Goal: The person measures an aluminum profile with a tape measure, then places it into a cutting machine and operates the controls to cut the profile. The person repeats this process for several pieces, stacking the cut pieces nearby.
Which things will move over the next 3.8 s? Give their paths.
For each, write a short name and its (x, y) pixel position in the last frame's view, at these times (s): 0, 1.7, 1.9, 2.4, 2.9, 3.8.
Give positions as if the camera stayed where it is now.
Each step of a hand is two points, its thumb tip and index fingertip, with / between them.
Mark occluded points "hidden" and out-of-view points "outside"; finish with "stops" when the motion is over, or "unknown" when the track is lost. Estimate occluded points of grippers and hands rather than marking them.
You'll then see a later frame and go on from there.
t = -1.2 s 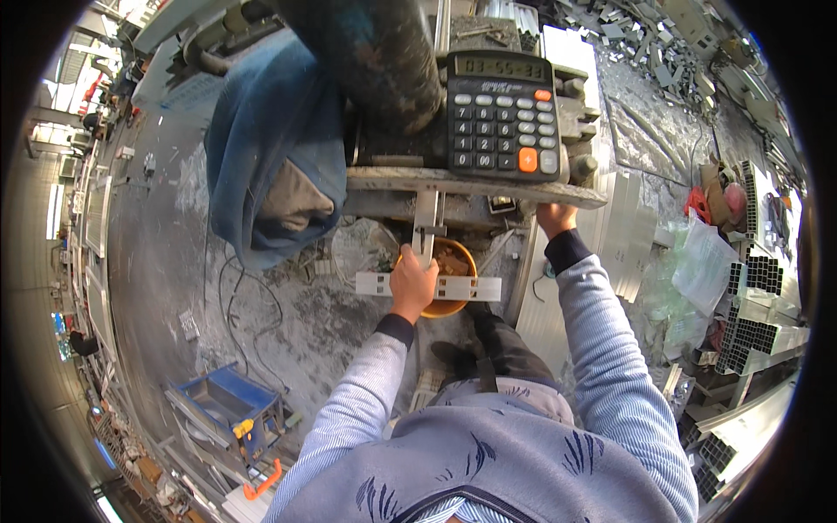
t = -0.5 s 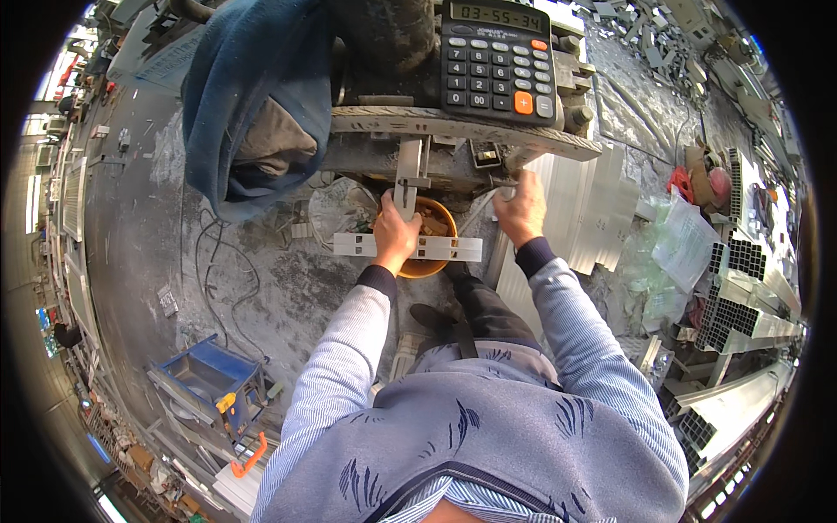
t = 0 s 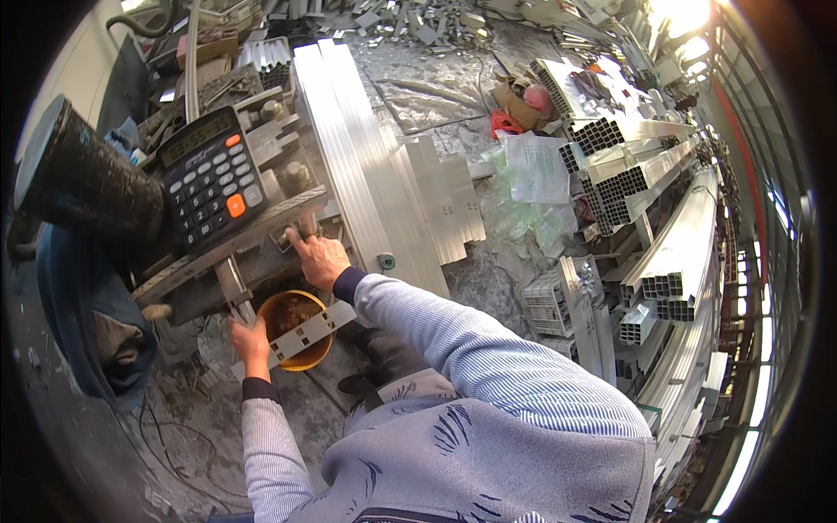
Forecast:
aluminum profile with punched square holes: (237, 290) (248, 288) (248, 286) (251, 285) (250, 286) (265, 319)
left hand: (259, 316)/(230, 313) (274, 308)/(266, 303) (273, 305)/(268, 305) (273, 307)/(266, 307) (272, 306)/(264, 309) (307, 375)/(304, 375)
right hand: (308, 259)/(292, 232) (269, 284)/(256, 274) (262, 273)/(247, 271) (253, 269)/(238, 285) (249, 261)/(235, 286) (277, 333)/(269, 353)

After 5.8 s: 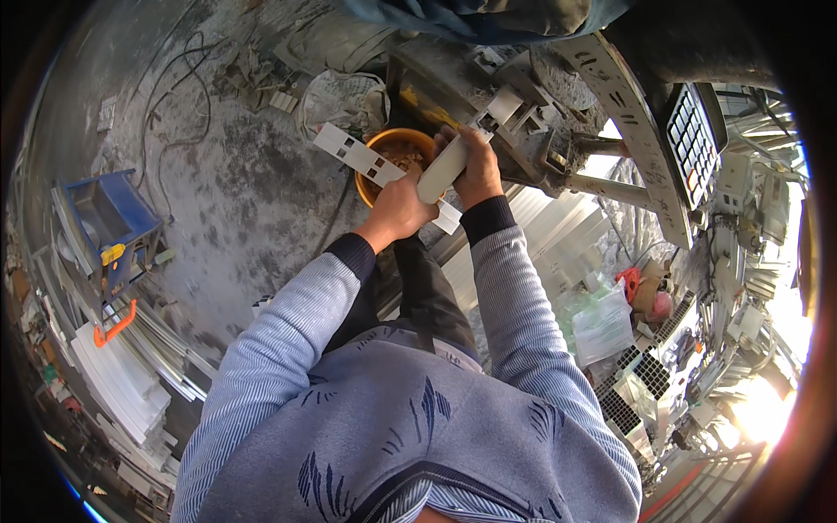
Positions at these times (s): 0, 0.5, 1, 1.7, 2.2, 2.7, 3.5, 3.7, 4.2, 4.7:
aluminum profile with punched square holes: (463, 148) (467, 147) (471, 163) (470, 147) (471, 145) (448, 178) (434, 173) (433, 176) (442, 166) (441, 167)
left hand: (434, 209)/(421, 189) (438, 208)/(434, 183) (447, 208)/(442, 195) (448, 199)/(436, 182) (448, 197)/(437, 183) (411, 248)/(404, 230) (376, 269)/(373, 249) (375, 272)/(370, 253) (392, 255)/(381, 237) (393, 254)/(385, 237)
right hand: (461, 130)/(454, 129) (460, 125)/(457, 128) (474, 131)/(466, 135) (471, 123)/(465, 131) (472, 124)/(466, 133) (431, 171)/(423, 176) (394, 195)/(391, 196) (390, 199)/(387, 200) (408, 178)/(403, 175) (522, 180)/(534, 167)

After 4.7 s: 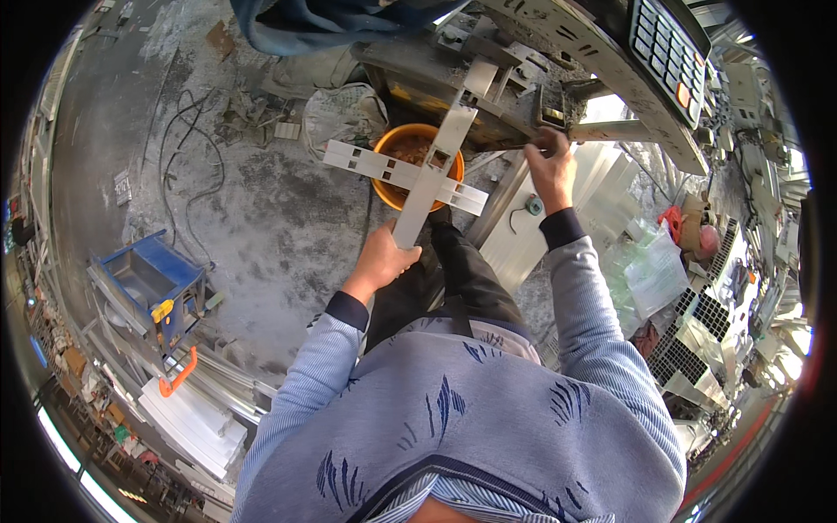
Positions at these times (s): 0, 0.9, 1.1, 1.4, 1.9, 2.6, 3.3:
aluminum profile with punched square holes: (443, 154) (446, 152) (447, 153) (446, 153) (452, 157) (456, 154) (414, 226)
left hand: (419, 250)/(409, 234) (419, 245)/(410, 230) (422, 250)/(410, 233) (425, 249)/(415, 228) (427, 245)/(418, 223) (428, 244)/(424, 219) (386, 327)/(378, 309)
right hand: (526, 145)/(536, 129) (531, 148)/(543, 116) (480, 147)/(495, 121) (452, 108)/(446, 113) (456, 104)/(454, 100) (460, 103)/(458, 100) (399, 213)/(398, 209)

